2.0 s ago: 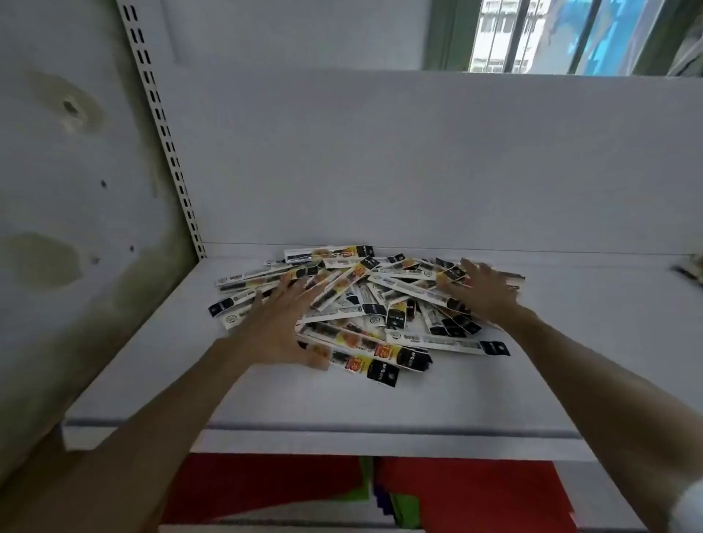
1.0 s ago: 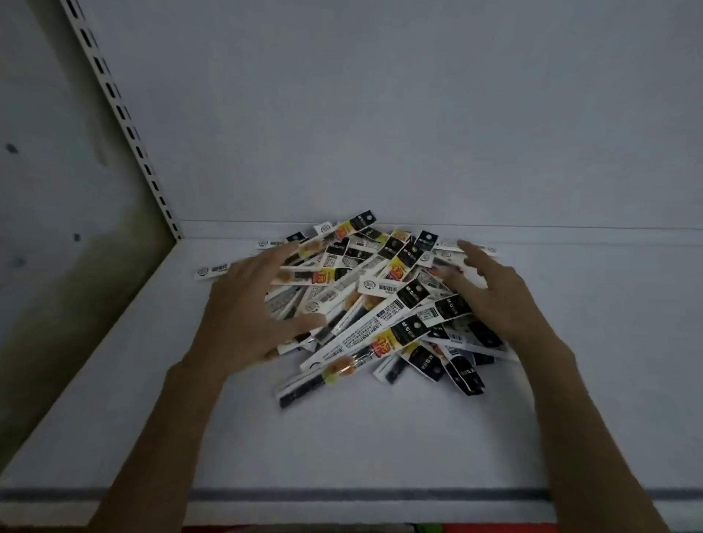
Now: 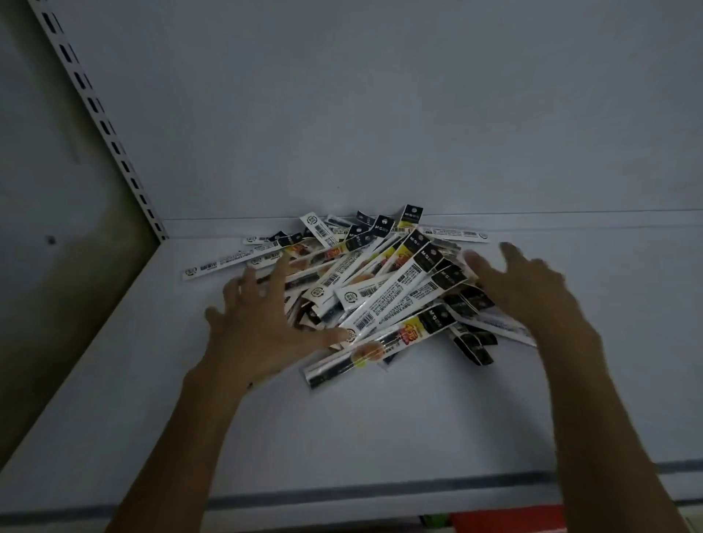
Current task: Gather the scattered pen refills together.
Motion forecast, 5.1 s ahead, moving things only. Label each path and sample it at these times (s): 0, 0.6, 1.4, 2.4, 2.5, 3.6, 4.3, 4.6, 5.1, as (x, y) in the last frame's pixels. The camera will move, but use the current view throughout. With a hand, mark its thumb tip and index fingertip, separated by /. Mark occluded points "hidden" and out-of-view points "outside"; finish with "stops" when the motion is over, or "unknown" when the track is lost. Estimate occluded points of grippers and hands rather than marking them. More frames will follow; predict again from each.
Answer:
pile of packaged pen refills: (373, 288) (381, 295) (351, 283) (348, 281) (348, 281) (376, 277) (379, 287) (370, 289) (374, 295)
left hand: (347, 335)/(286, 249) (368, 338)/(314, 257) (275, 257)/(241, 238) (328, 235)/(308, 243) (302, 231)/(275, 230) (395, 294)/(339, 247) (382, 247)/(345, 236) (344, 258)/(352, 263) (337, 272)/(335, 277)
right hand: (464, 252)/(499, 249) (473, 352)/(472, 316) (398, 261)/(449, 246) (351, 242)/(394, 242) (358, 245)/(406, 237) (414, 250)/(415, 272) (367, 242)/(397, 236) (376, 243)/(400, 238) (418, 243)/(428, 255)

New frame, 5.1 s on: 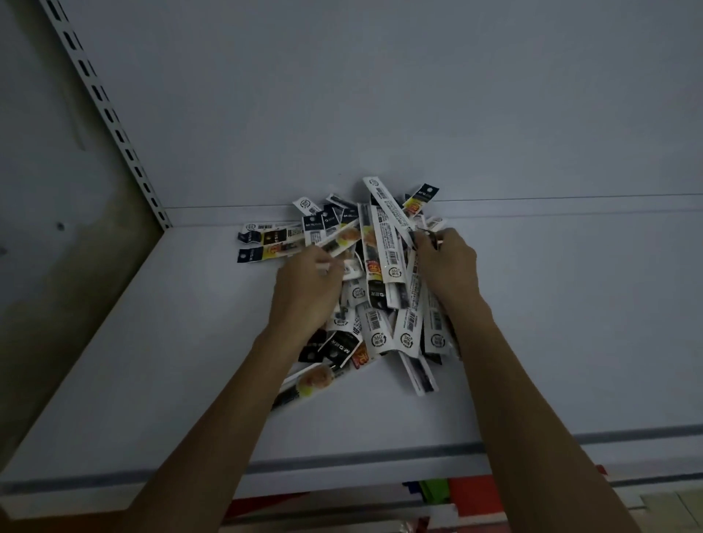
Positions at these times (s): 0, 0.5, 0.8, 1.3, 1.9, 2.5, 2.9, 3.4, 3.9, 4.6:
pile of packaged pen refills: (376, 277) (370, 280) (380, 273) (364, 277) (356, 280) (371, 275) (370, 281) (363, 280) stops
packaged black pen refill: (316, 379) (316, 379) (316, 379) (316, 379) (316, 379) (316, 379) (316, 379) (371, 449) (316, 314) hidden
white pen refill packet: hidden hidden hidden hidden hidden hidden hidden (211, 351) (211, 351) (277, 386)
left hand: (339, 254)/(338, 260) (388, 325)/(367, 280) (341, 267)/(318, 235) (333, 239)/(334, 292) (385, 318)/(343, 262) (418, 296)/(393, 263) (359, 288)/(353, 272) (422, 421)/(366, 299) (294, 333)/(313, 286) (298, 309)/(287, 309)
right hand: (418, 226)/(427, 239) (346, 258)/(389, 208) (376, 233)/(403, 197) (375, 212)/(396, 213) (355, 227)/(370, 228) (349, 210)/(386, 227) (329, 232)/(376, 219) (321, 254)/(371, 218) (327, 250)/(373, 218) (322, 275)/(364, 218)

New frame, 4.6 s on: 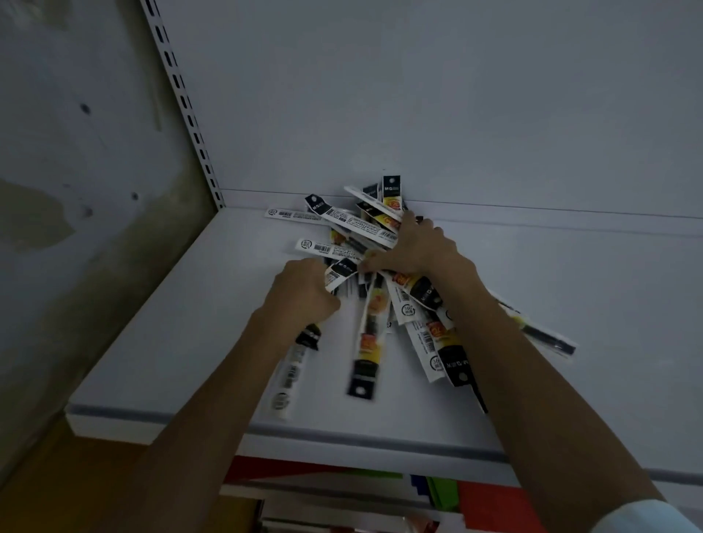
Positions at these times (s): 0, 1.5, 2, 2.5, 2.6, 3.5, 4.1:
pile of packaged pen refills: (390, 275) (401, 282) (403, 284) (416, 297) (407, 294) (407, 301) (414, 284)
left hand: (329, 295)/(319, 293) (285, 214)/(279, 221) (338, 190)/(326, 183) (394, 257)/(404, 203) (359, 205)/(356, 168) (437, 405)/(447, 264) (413, 329)/(406, 287)
right hand: (355, 266)/(403, 215) (393, 285)/(404, 223) (462, 226)/(479, 199) (474, 237)/(445, 233) (483, 217)/(468, 218) (397, 245)/(395, 225) (455, 236)/(464, 228)

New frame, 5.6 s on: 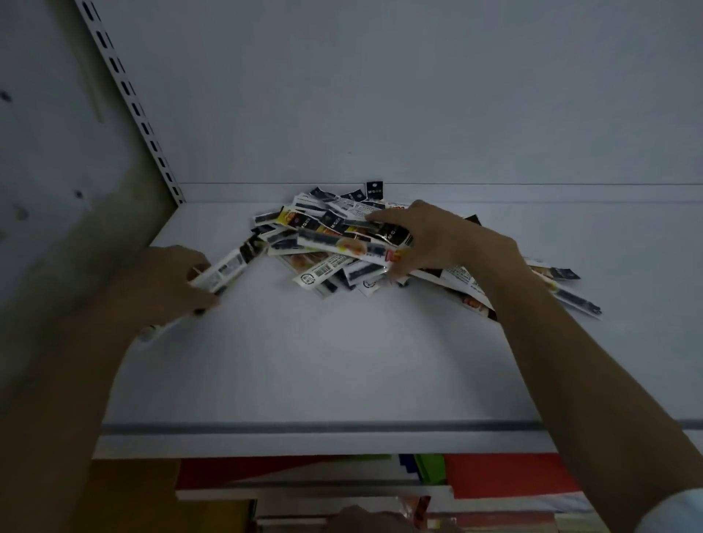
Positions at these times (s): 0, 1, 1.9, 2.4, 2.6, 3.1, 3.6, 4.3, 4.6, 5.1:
pile of packaged pen refills: (368, 247) (399, 247) (390, 239) (374, 252) (372, 259) (367, 268) (357, 296) (371, 293) (373, 294) (356, 278)
left hand: (215, 299)/(204, 288) (371, 285)/(384, 197) (335, 251)/(327, 208) (374, 355)/(380, 298) (424, 384)/(393, 287) (431, 363)/(398, 271) (273, 244)/(242, 244) (442, 410)/(394, 308) (430, 371)/(409, 281) (418, 342)/(405, 284)
right hand: (385, 278)/(365, 210) (437, 255)/(453, 200) (440, 300)/(450, 219) (468, 259)/(463, 225) (449, 260)/(432, 209) (472, 193)/(465, 168) (367, 307)/(352, 243) (387, 249)/(371, 260) (378, 275)/(387, 293) (346, 247)/(371, 185)

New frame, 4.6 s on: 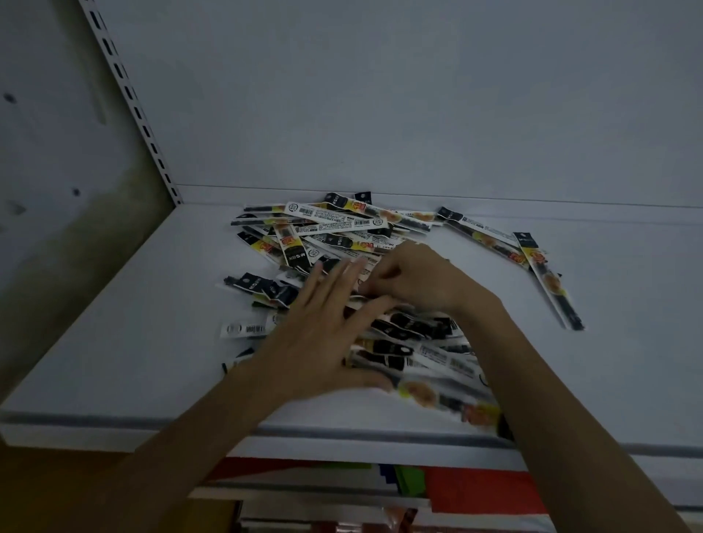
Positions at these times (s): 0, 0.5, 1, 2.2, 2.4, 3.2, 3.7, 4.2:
pile of packaged pen refills: (351, 302) (340, 286) (337, 282) (330, 292) (330, 290) (336, 289) (354, 287) (364, 294)
left hand: (400, 382)/(388, 291) (393, 352)/(385, 294) (391, 326)/(373, 266) (250, 263)/(271, 204) (284, 248)/(301, 198) (317, 233)/(310, 215) (343, 262)/(329, 266) (361, 308)/(364, 237)
right hand: (358, 283)/(366, 302) (334, 254)/(363, 194) (382, 215)/(385, 196) (343, 327)/(337, 253) (342, 325)/(338, 252) (341, 321)/(337, 246) (334, 304)/(357, 249) (494, 266)/(544, 261)

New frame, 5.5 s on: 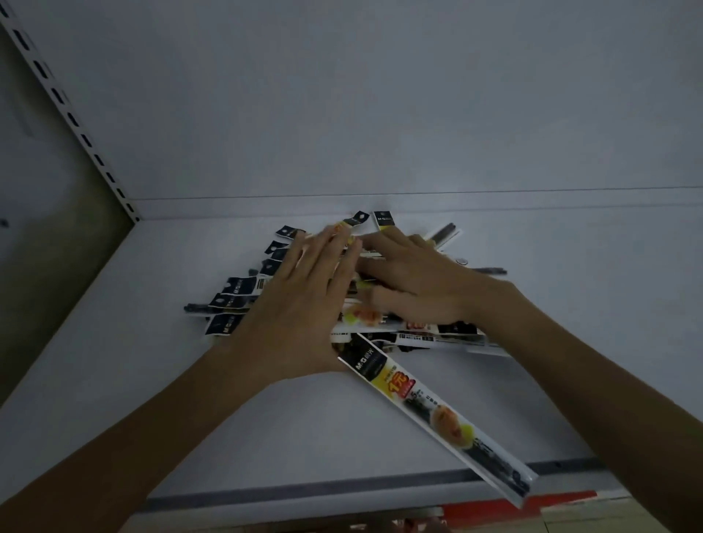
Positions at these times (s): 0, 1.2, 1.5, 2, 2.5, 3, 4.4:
pile of packaged pen refills: (351, 291) (349, 297) (350, 296) (344, 299) (348, 306) (338, 302) (333, 284)
packaged black pen refill: (437, 418) (430, 432) (426, 416) (396, 375) (401, 365) (396, 371) (363, 352)
left hand: (374, 367)/(361, 235) (336, 378)/(375, 360) (379, 383)/(381, 368) (351, 361)/(353, 348) (346, 342)/(332, 263) (414, 390)/(396, 292) (238, 207)/(263, 187)
right hand: (359, 283)/(346, 270) (360, 190)/(352, 189) (364, 239)/(364, 219) (367, 235)/(374, 229) (332, 233)/(333, 228) (366, 229)/(385, 224) (401, 220)/(407, 195)

